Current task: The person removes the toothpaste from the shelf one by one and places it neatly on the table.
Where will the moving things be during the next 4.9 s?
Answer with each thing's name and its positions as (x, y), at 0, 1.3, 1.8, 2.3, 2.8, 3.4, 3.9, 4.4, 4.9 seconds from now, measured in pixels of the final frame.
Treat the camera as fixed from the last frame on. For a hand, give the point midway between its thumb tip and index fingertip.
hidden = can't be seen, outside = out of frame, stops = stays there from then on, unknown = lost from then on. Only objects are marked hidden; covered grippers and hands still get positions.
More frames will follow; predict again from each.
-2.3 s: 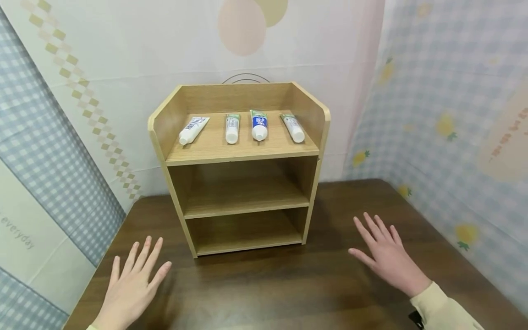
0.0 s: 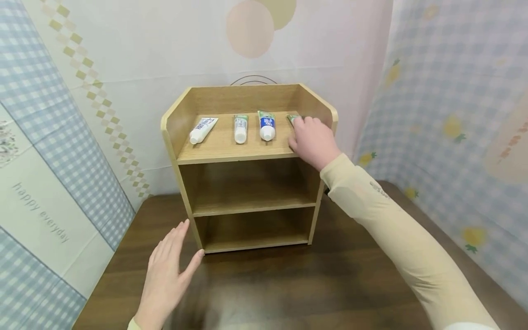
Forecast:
white and green toothpaste tube: (293, 121) (289, 122) (293, 122) (302, 125) (309, 135) (334, 171) (369, 199) (384, 216) (393, 228)
left hand: (199, 238) (198, 213) stops
right hand: (298, 132) (306, 128) (309, 122) (316, 129) (328, 142) (356, 181) (392, 214) (402, 226) (405, 232)

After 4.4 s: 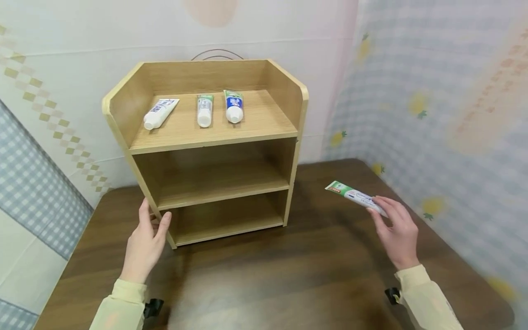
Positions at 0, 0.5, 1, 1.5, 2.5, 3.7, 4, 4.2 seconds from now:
white and green toothpaste tube: (356, 196) (363, 206) (369, 211) (370, 209) (365, 214) (380, 225) hidden hidden
right hand: (373, 205) (375, 209) (379, 212) (382, 214) (370, 223) (325, 194) (288, 156) (266, 122)

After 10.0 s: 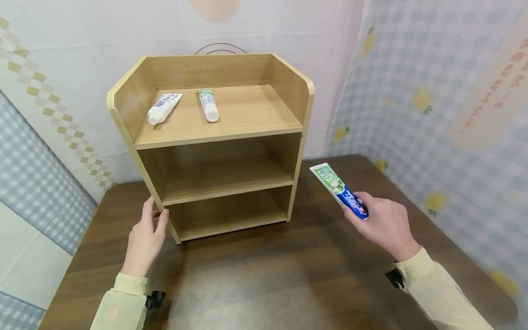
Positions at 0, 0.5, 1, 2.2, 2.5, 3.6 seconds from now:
blue and green toothpaste tube: (343, 193) (348, 198) (349, 210) (353, 213) (354, 215) (362, 222)
right hand: (351, 203) (355, 206) (357, 219) (360, 226) (361, 223) (265, 123)

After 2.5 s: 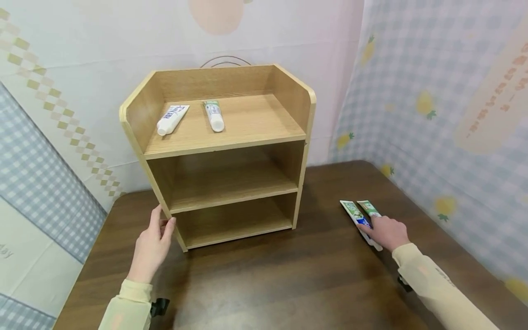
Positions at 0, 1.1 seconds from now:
right hand: (367, 229) (269, 131)

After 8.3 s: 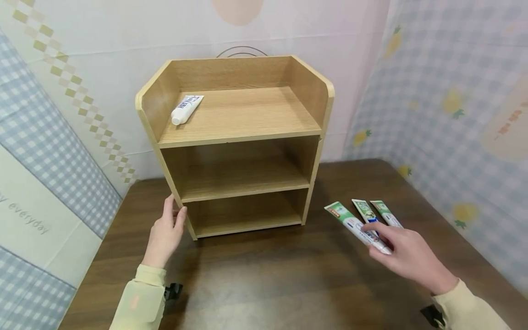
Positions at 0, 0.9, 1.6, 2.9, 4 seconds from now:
right hand: (367, 238) (359, 226) (354, 232) (293, 168) (215, 111)

